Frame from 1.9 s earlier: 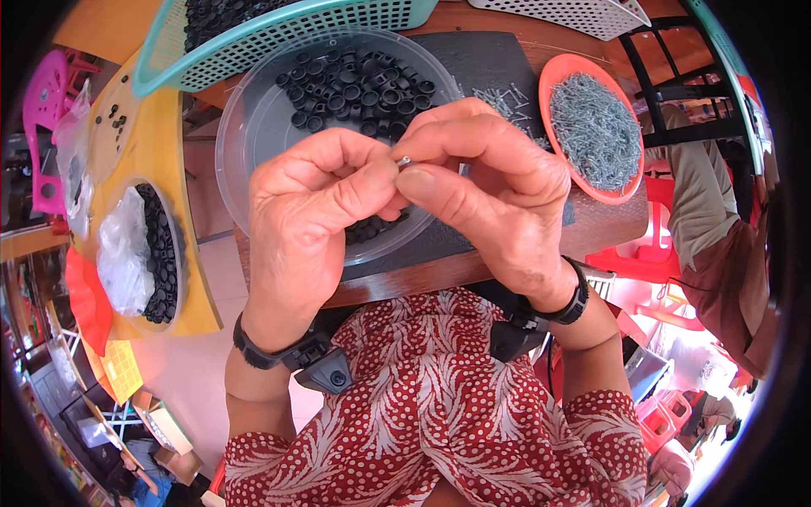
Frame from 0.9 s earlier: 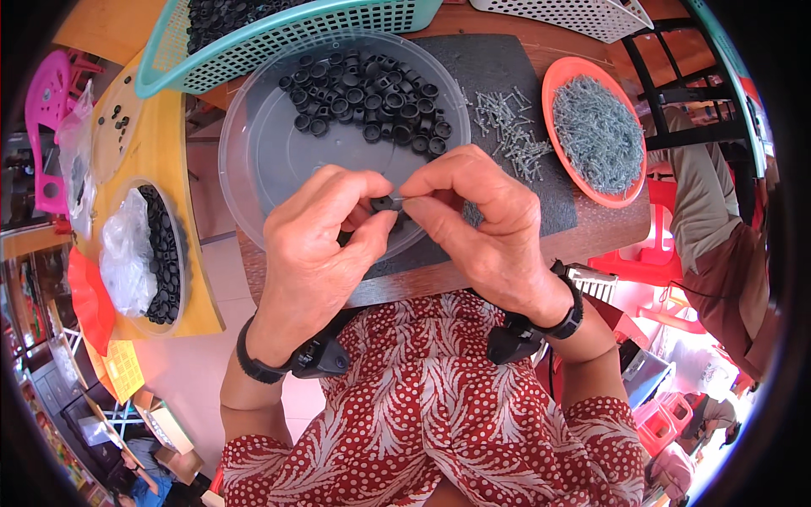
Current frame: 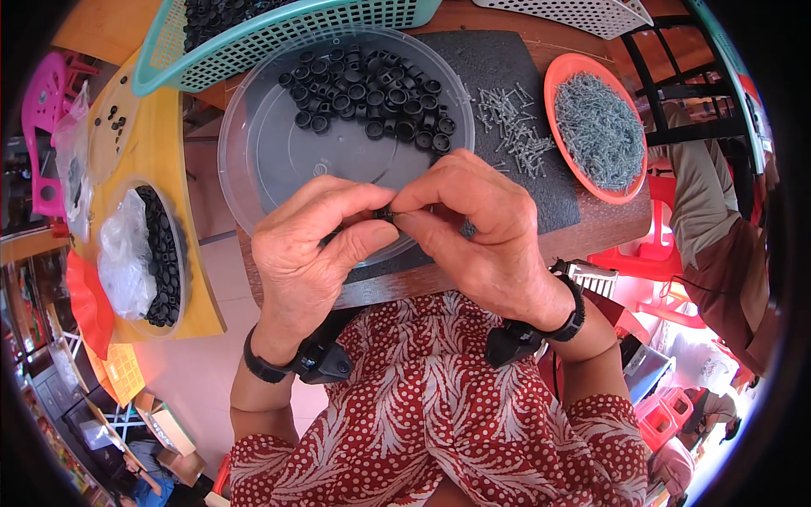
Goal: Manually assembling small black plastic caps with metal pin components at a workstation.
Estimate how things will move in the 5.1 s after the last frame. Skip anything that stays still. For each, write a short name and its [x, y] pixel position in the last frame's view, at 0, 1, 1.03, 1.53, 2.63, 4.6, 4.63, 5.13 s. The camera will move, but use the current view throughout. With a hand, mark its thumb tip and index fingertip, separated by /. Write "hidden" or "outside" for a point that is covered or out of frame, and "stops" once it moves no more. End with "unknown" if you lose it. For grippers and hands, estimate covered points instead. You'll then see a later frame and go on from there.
small black plastic plug: [384, 215] [376, 210] [376, 213] [356, 202] [363, 183] [373, 196] [373, 196] [383, 204]
thin metal pin: [395, 214] [388, 211] [388, 214] [370, 203] [376, 182] [391, 188] [391, 189] hidden
round black plastic cap: hidden hidden hidden [420, 131] [383, 186] [397, 188] [397, 188] [393, 196]
left hand: [392, 231]/[383, 199] [374, 223]/[365, 192] [376, 225]/[365, 193] [360, 212]/[349, 184] [361, 190]/[354, 165] [385, 209]/[365, 185] [386, 209]/[365, 184] [393, 222]/[373, 189]
right hand: [413, 215]/[409, 205] [400, 223]/[401, 205] [398, 224]/[399, 206] [431, 157]/[434, 129] [397, 203]/[395, 176] [413, 200]/[395, 164] [412, 200]/[395, 164] [413, 200]/[391, 177]

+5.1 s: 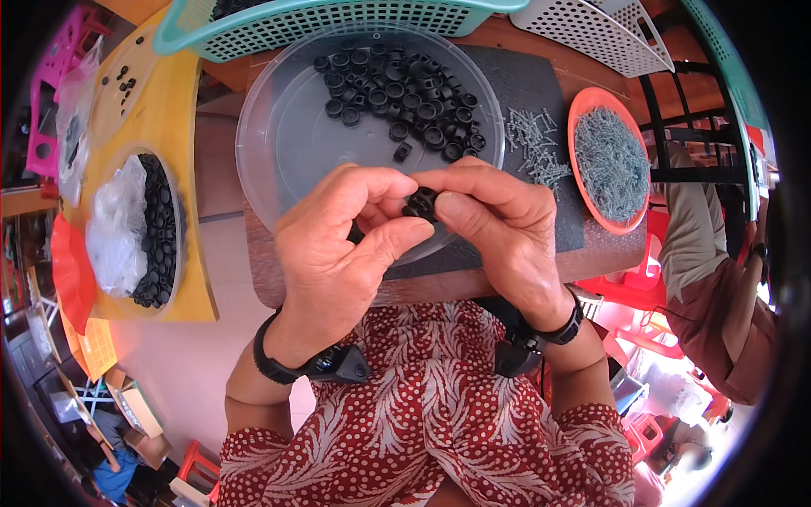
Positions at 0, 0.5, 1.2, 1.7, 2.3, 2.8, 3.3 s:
left hand: [422, 228]/[409, 192] [429, 236]/[417, 192] [434, 239]/[421, 198] [441, 235]/[417, 200] [438, 231]/[413, 204] [324, 211]/[322, 194] [359, 206]/[354, 193]
right hand: [443, 208]/[426, 182] [447, 207]/[442, 195] [445, 212]/[439, 202] [446, 206]/[440, 202] [427, 225]/[441, 210] outside [574, 68]/[575, 53]

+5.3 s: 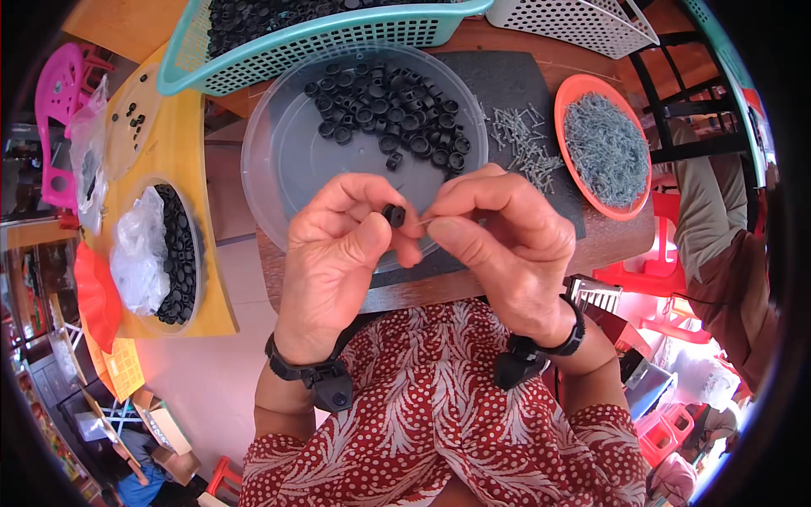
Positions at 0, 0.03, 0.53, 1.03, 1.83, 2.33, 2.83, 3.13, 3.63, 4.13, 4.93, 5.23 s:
small black plastic plug: [394, 215] [395, 215] [403, 221] [403, 224] [349, 206] [349, 195] [378, 209] [382, 212] [389, 212] [400, 215] [402, 222] [406, 223]
thin metal pin: [424, 222] [423, 223] [415, 222] [395, 214] [365, 202] [365, 190] [394, 203] [398, 205] [402, 207] hidden hidden hidden
round black plastic cap: hidden hidden hidden hidden [397, 165] [388, 186] [403, 200] [404, 202] [404, 204] [408, 208] [406, 211] [411, 216]
left hand: [385, 221]/[400, 199] [383, 219]/[396, 196] [388, 223]/[397, 198] [399, 232]/[392, 203] [346, 208]/[343, 196] [346, 197]/[342, 182] [381, 219]/[369, 196] [386, 221]/[371, 200] [394, 225]/[376, 200] [409, 234]/[387, 197] [412, 237]/[389, 199] [415, 238]/[394, 202]
right hand: [444, 228]/[449, 212] [440, 232]/[443, 217] [435, 231]/[445, 217] [427, 230]/[434, 219] [424, 178]/[419, 167] [406, 199]/[396, 179] [416, 215]/[407, 177] [415, 220]/[408, 180] [414, 224]/[410, 182] [424, 222]/[414, 184] [430, 216]/[418, 187] [431, 219]/[418, 198]

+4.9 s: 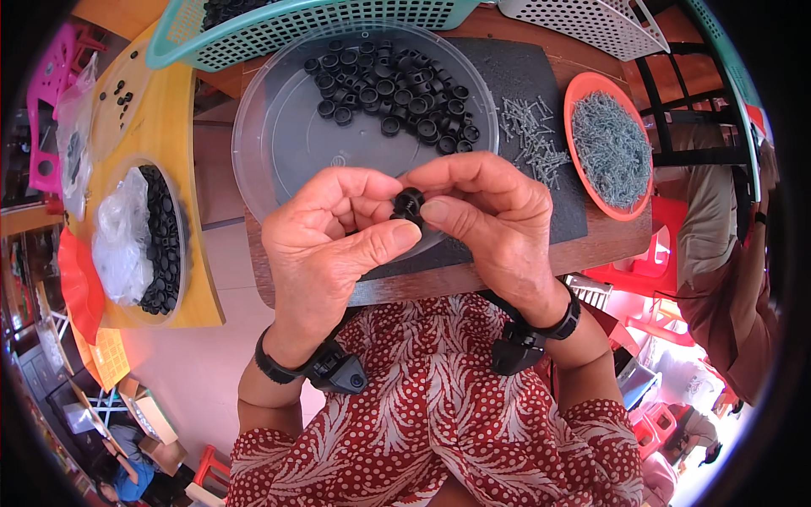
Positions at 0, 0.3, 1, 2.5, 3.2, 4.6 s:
round black plastic cap: [409, 200] [415, 206] [416, 205] [412, 202] [415, 203] [418, 221]
left hand: [415, 228]/[392, 186] [419, 229]/[397, 190] [421, 229]/[398, 183] [418, 226]/[403, 186] [424, 220]/[403, 186] [431, 237]/[401, 200]
right hand: [434, 206]/[423, 174] [435, 209]/[424, 187] [433, 211]/[426, 185] [431, 213]/[428, 191] [436, 213]/[432, 193] [436, 229]/[437, 208]

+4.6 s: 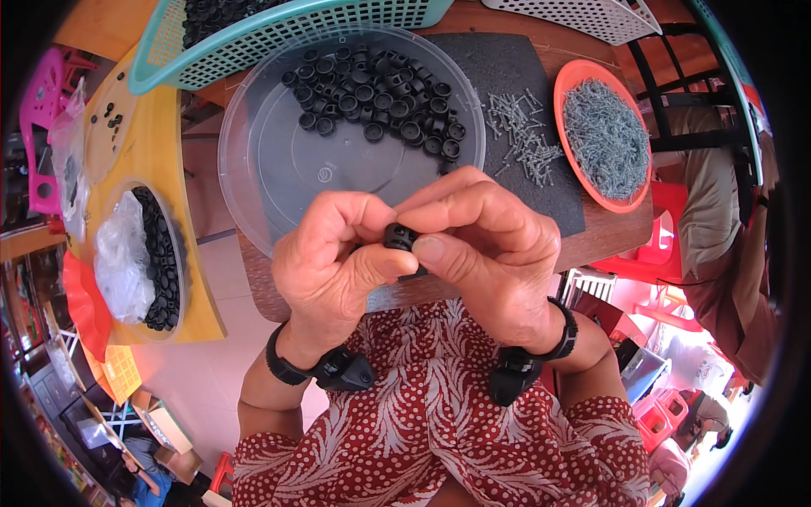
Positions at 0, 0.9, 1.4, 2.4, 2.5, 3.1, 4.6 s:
round black plastic cap: [400, 236] [550, 53] hidden hidden hidden hidden hidden
small black plastic plug: hidden hidden hidden [392, 198] [388, 197] [378, 214] [392, 227]
left hand: [414, 253]/[384, 213] [300, 199]/[297, 163] [408, 222]/[414, 201] [388, 209]/[393, 190] [389, 210]/[390, 191] [357, 207]/[385, 187] [385, 235]/[385, 207]
right hand: [420, 243]/[417, 224] [544, 68]/[549, 47] outside [522, 191]/[519, 181] [523, 192]/[516, 179] [439, 216]/[439, 201] [419, 230]/[420, 215]

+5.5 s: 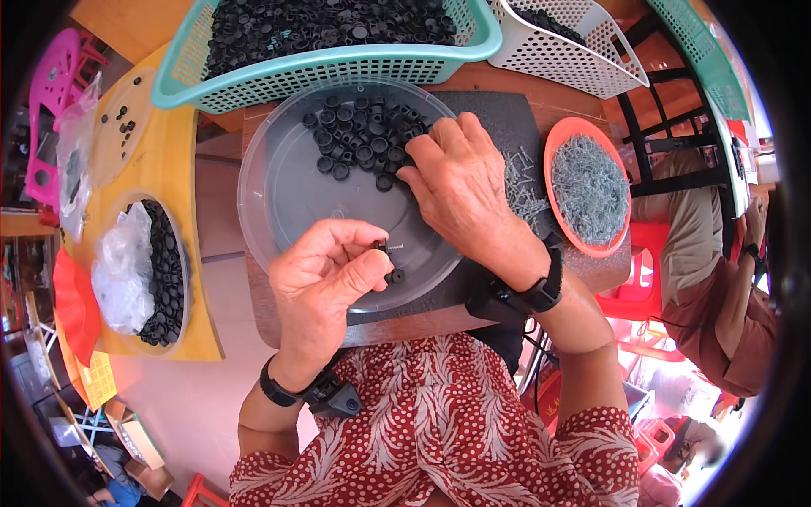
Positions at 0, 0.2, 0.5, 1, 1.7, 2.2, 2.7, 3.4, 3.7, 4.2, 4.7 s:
small black plastic plug: [380, 247] [370, 237] [376, 230] [364, 234] [384, 248] [392, 249] [395, 256] [404, 261] stops
thin metal pin: [395, 247] [386, 234] [391, 228] [379, 233] [400, 247] [406, 247] hidden hidden hidden hidden hidden
round black plastic cap: [408, 162] [411, 176] [404, 221] [396, 239] [410, 244] [412, 245] [405, 250] [410, 252] stops
left hand: [382, 251]/[377, 233] [374, 242]/[370, 224] [373, 239]/[370, 213] [353, 240]/[360, 218] [386, 263]/[375, 229] [397, 262]/[383, 240] [403, 273]/[386, 239] [415, 279]/[395, 236] [417, 281]/[400, 236] [415, 282]/[399, 239] [421, 277]/[400, 247]
right hand: [414, 174]/[420, 156] [420, 191]/[421, 168] [416, 235]/[409, 207] [406, 259]/[408, 232] [419, 262]/[417, 220] [418, 263]/[417, 220] [417, 264]/[414, 228] [425, 258]/[423, 236] [426, 259]/[422, 243] stops

